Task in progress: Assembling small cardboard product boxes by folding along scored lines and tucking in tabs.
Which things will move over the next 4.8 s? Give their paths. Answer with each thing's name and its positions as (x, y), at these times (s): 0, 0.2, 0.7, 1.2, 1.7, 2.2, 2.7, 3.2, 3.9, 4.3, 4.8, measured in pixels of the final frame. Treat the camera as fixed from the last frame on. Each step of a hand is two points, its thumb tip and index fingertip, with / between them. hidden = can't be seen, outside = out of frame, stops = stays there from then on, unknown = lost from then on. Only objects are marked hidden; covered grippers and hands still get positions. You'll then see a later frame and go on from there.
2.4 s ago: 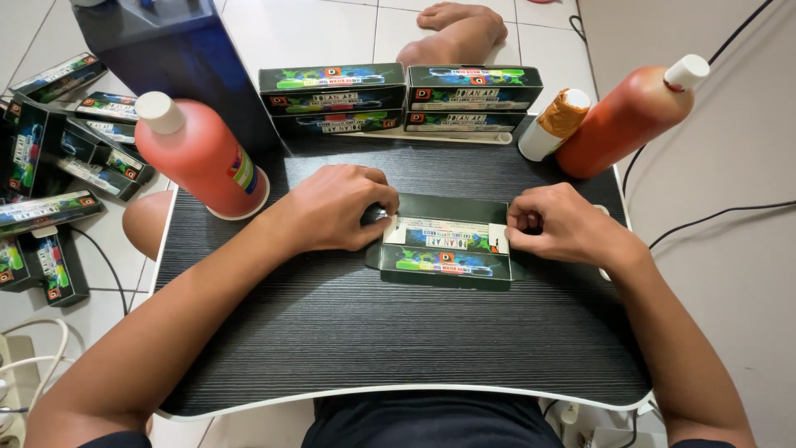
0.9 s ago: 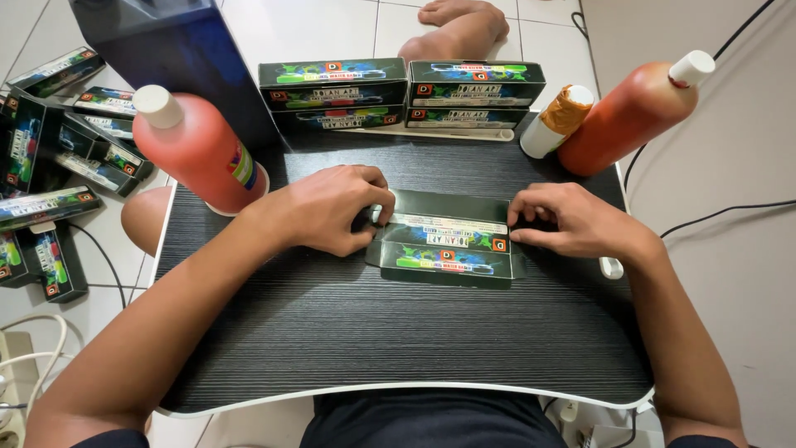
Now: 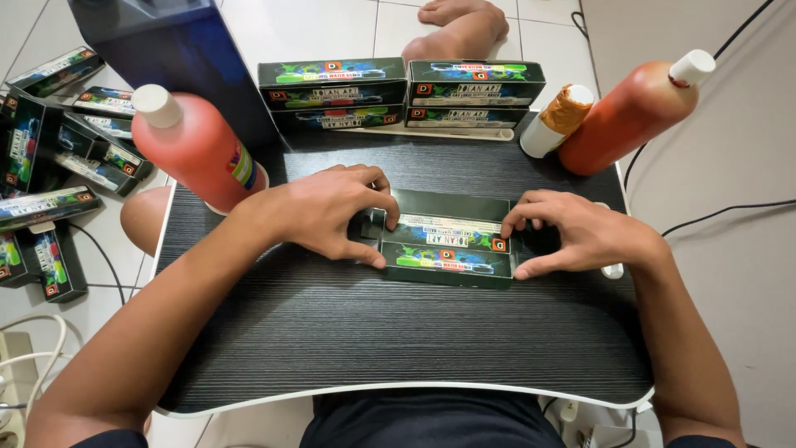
left hand: (379, 265)/(385, 228) (392, 273)/(385, 228) (386, 255)/(376, 235) (380, 261)/(374, 236) (384, 258)/(376, 234) (373, 254)/(387, 234) (383, 285)/(392, 237) (399, 276)/(392, 238) (407, 278)/(395, 236) (411, 260)/(396, 233) (416, 273)/(393, 239)
right hand: (518, 280)/(510, 237) (506, 280)/(510, 236) (511, 258)/(518, 238) (509, 269)/(511, 237) (503, 280)/(514, 241) (506, 271)/(511, 252) (507, 273)/(510, 256) (494, 304)/(499, 257) (493, 284)/(496, 269) (475, 283)/(493, 266) (458, 274)/(496, 260)

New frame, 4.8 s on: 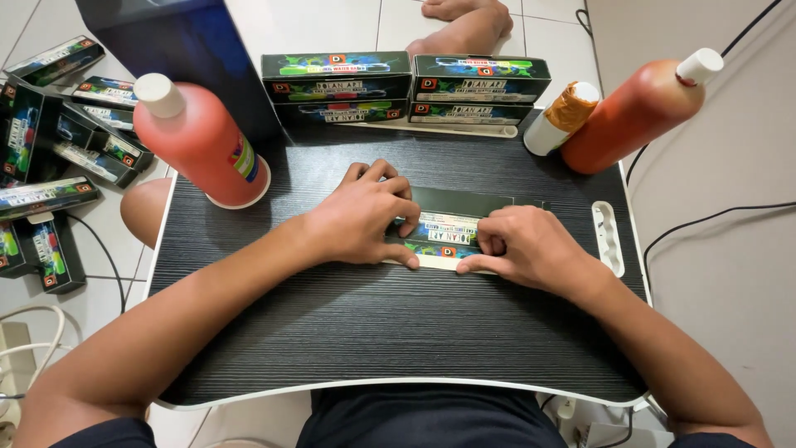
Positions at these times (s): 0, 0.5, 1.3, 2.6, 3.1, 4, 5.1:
left hand: (417, 268)/(394, 234) (402, 271)/(400, 244) (401, 264)/(395, 245) (412, 238)/(429, 227) (402, 249)/(388, 241) (402, 241)/(413, 213) (407, 269)/(393, 241)
right hand: (459, 270)/(498, 256) (492, 274)/(501, 257) (498, 277)/(505, 260) (462, 253)/(461, 235) (488, 249)/(494, 248) (488, 253)/(489, 224) (482, 283)/(495, 256)

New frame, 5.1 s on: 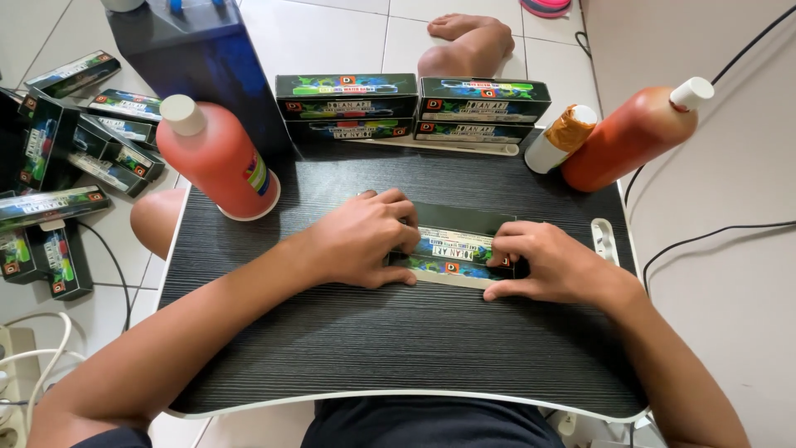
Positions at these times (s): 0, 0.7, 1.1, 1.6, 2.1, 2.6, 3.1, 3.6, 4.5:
flat dark green printed cardboard box: (455, 246) (454, 245) (455, 247) (454, 248) (455, 248) (450, 271) stops
left hand: (413, 282)/(399, 253) (436, 279)/(404, 257) (409, 280)/(408, 263) (415, 285)/(409, 266) (420, 268)/(437, 205) (432, 230)/(427, 224) (430, 242)/(428, 205) (404, 232)/(419, 191) (393, 244)/(396, 243)
right hand: (486, 296)/(499, 270) (459, 283)/(499, 267) (492, 291)/(500, 267) (493, 259)/(499, 253) (490, 254)/(492, 210) (493, 252)/(497, 238) (494, 252)/(497, 223) (504, 253)/(505, 219) (489, 257)/(483, 232)

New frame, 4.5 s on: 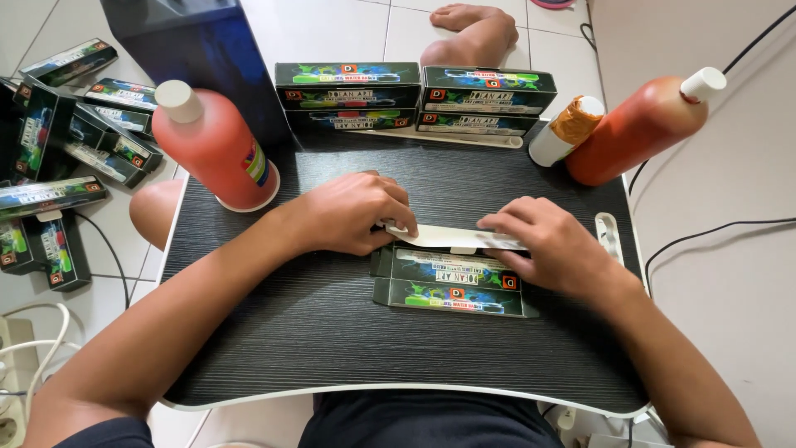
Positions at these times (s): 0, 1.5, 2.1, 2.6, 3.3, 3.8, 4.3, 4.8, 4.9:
left hand: (394, 236)/(398, 235) (442, 262)/(417, 240) (424, 270)/(414, 245) (418, 253)/(421, 210) (415, 262)/(407, 239) (414, 233)/(410, 215) (409, 246)/(409, 215) (372, 234)/(409, 224) (369, 231)/(410, 224)
right hand: (492, 250)/(486, 224) (461, 255)/(466, 246) (470, 259)/(475, 249) (488, 262)/(488, 212) (495, 274)/(495, 251) (491, 251)/(495, 237) (493, 259)/(505, 241) (538, 260)/(514, 238) (537, 258)/(514, 237)

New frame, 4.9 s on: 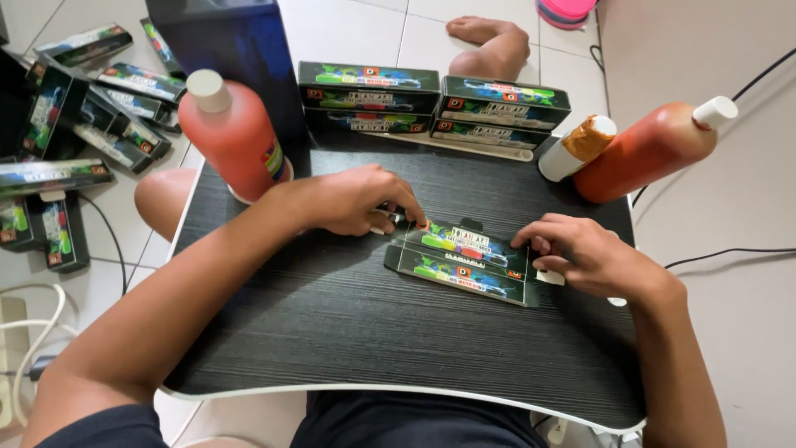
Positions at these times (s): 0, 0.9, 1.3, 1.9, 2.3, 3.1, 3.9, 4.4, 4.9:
flat dark green printed cardboard box: (464, 261) (462, 260) (462, 261) (461, 261) (460, 261) (467, 259) (463, 240) stops
left hand: (380, 231)/(421, 226) (388, 230)/(414, 224) (387, 230)/(416, 224) (391, 233)/(408, 223) (377, 226)/(408, 226) (413, 234)/(408, 221) (413, 220)/(424, 212) (417, 258)/(427, 228) (427, 300)/(438, 244)
right hand: (541, 271)/(520, 248) (542, 268)/(556, 260) (539, 270)/(551, 266) (541, 272)/(553, 260) (548, 270)/(559, 260) (526, 273)/(529, 255) (517, 252)/(515, 226) (499, 282)/(502, 241) (476, 317)/(481, 253)

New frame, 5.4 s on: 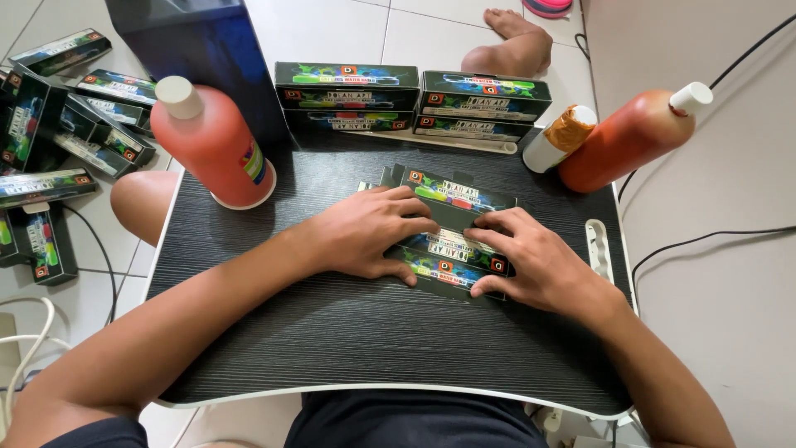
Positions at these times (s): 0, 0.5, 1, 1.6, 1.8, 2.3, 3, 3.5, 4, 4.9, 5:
flat dark green printed cardboard box: (448, 234) (451, 216) stops
left hand: (417, 287)/(430, 230) (418, 244)/(419, 224) (419, 237)/(431, 193) (418, 244)/(414, 222) (416, 247)/(413, 222) (419, 230)/(415, 214) (405, 229)/(407, 226) (437, 223)/(411, 222) (405, 224)/(414, 228) (374, 217)/(407, 223) (379, 215)/(408, 223)
right hand: (469, 298)/(470, 235) (483, 262)/(479, 242) (481, 243)/(489, 215) (472, 255)/(472, 233) (472, 256)/(473, 233) (475, 245)/(475, 221) (479, 238)/(481, 235) (462, 227)/(485, 233) (495, 245)/(499, 230) (534, 246)/(505, 236) (533, 244)/(504, 235)

